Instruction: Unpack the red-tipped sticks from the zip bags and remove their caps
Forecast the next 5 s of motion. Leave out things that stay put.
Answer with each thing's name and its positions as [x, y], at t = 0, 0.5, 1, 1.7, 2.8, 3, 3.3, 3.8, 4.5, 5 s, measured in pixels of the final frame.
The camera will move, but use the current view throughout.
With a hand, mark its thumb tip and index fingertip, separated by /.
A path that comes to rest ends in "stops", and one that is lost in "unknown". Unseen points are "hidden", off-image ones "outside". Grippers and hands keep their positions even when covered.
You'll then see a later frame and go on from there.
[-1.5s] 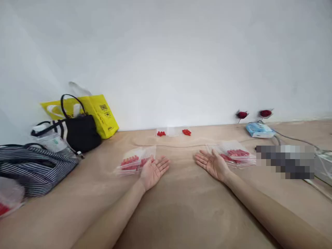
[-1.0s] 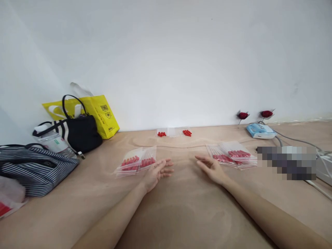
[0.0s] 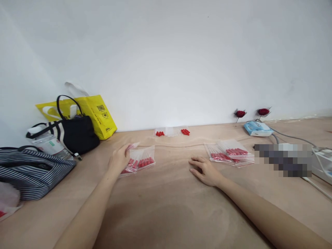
clear zip bag: [131, 147] [158, 153] [174, 157] [172, 158] [177, 156] stops
left hand: [128, 151]/[132, 145] [153, 159]/[159, 152] [175, 168]/[178, 158] [170, 169]/[174, 164] [170, 158]/[163, 158] [172, 163]/[165, 158] [172, 163]/[166, 158] [176, 162]/[169, 158] [176, 166]/[170, 157] [177, 167]/[172, 156]
right hand: [192, 171]/[188, 162] [192, 170]/[188, 162] [192, 171]/[189, 162] [238, 161]/[235, 155] [185, 162]/[186, 167] [184, 166]/[184, 169] [179, 169]/[180, 167] [178, 163]/[178, 167] stops

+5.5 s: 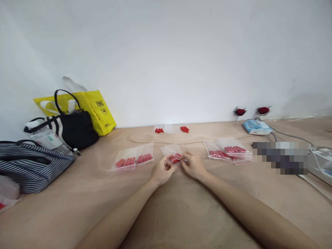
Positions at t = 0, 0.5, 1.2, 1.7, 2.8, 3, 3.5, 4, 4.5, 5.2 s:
clear zip bag: [172, 154] [176, 155] [174, 160] stops
bunch of red-tipped sticks: hidden hidden hidden hidden [182, 160] [185, 161] [187, 165] [201, 159] [192, 154] [190, 157]
left hand: [176, 167]/[174, 156] [172, 163]/[173, 153] [173, 168]/[174, 157] [173, 167]/[174, 158] [173, 167]/[174, 158] [173, 167]/[174, 158] [172, 167]/[173, 158] [168, 167]/[167, 158] stops
right hand: [183, 161]/[180, 161] [190, 157]/[188, 157] [183, 164]/[181, 161] [182, 169]/[181, 163] [184, 164]/[184, 163] [182, 170]/[184, 165] [187, 170]/[186, 165] [202, 163]/[201, 161] [191, 155]/[191, 156] [195, 152]/[195, 154]

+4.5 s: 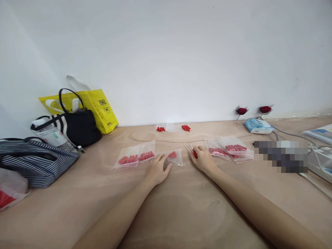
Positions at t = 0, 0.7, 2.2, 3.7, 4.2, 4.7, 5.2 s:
clear zip bag: [174, 157] [175, 157] [175, 156] [172, 154] [163, 139] [128, 150] [126, 151]
bunch of red-tipped sticks: [171, 156] [171, 156] [183, 158] [200, 155] stops
left hand: [170, 164]/[169, 156] [171, 164]/[171, 156] [172, 166]/[172, 155] [169, 164]/[167, 155] [152, 149]/[155, 140] [128, 158]/[123, 151] [150, 158]/[152, 158]
right hand: [192, 153]/[192, 154] [196, 151]/[196, 152] [191, 158]/[185, 156] [207, 157]/[201, 154] [200, 157]/[200, 154] [198, 159]/[199, 154] [196, 159]/[198, 152]

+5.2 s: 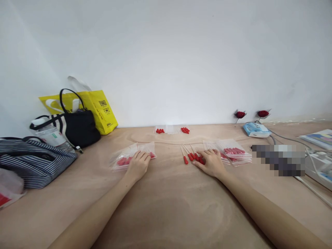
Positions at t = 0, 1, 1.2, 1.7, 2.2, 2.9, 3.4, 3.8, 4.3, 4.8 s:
clear zip bag: [147, 150] [169, 154] [170, 154] [170, 155] [170, 156] [170, 157] [169, 158] [167, 161] stops
left hand: [149, 160]/[151, 160] [167, 165]/[169, 167] [170, 166]/[171, 167] [168, 167]/[170, 169] [170, 166]/[171, 168] [169, 163]/[170, 167] [164, 164]/[169, 158] [165, 170]/[169, 160] stops
right hand: [195, 162]/[197, 154] [180, 165]/[177, 159] [177, 164]/[175, 166] [178, 166]/[175, 168] [177, 166]/[173, 168] [174, 171]/[174, 174] [180, 166]/[178, 167] [176, 169]/[176, 164] [172, 173]/[175, 166] [175, 170]/[174, 165]

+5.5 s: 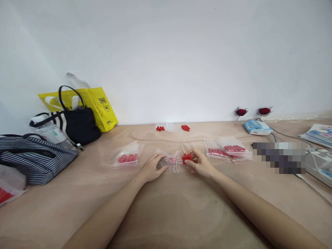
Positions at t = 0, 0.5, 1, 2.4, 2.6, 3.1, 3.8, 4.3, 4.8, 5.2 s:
clear zip bag: [167, 161] [167, 161] [168, 161] [166, 161] [166, 161] [168, 160] [164, 159] [167, 153] [124, 137] [126, 145]
bunch of red-tipped sticks: [184, 159] [194, 158] [208, 148] [201, 153] stops
bunch of red-tipped sticks: [171, 161] [171, 161] [171, 161] [171, 161] [176, 161] [205, 146] [207, 151] [205, 153] hidden hidden
left hand: [167, 167]/[167, 158] [167, 166]/[167, 158] [167, 166]/[168, 158] [167, 167]/[168, 158] [167, 166]/[168, 159] [166, 167]/[168, 158] [179, 178]/[181, 163] [164, 167]/[173, 158] [117, 150]/[120, 148] [127, 165]/[128, 159]
right hand: [185, 161]/[187, 158] [193, 161]/[195, 160] [205, 148]/[205, 148] [172, 162]/[176, 161] [175, 165]/[176, 162] [206, 149]/[206, 147] [206, 153]/[204, 151] stops

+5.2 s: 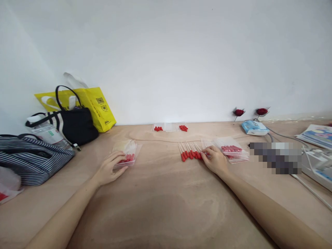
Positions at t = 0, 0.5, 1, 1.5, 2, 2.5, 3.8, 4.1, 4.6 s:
clear zip bag: [128, 155] [138, 150] [160, 157] [162, 156] [164, 155] [164, 157] [168, 159] [166, 159] [165, 159]
left hand: [124, 165]/[125, 160] [140, 157]/[143, 158] [164, 170]/[165, 166] [163, 167]/[164, 170] [165, 169]/[164, 171] [169, 167]/[172, 167] [158, 161]/[166, 152] [159, 166]/[164, 162] [160, 168]/[162, 167]
right hand: [203, 153]/[202, 154] [202, 154]/[201, 154] [202, 154]/[201, 154] [179, 168]/[175, 167] [175, 166]/[172, 166] [174, 166]/[171, 168] [178, 167]/[176, 167] [174, 165]/[175, 164] [170, 164]/[172, 164]

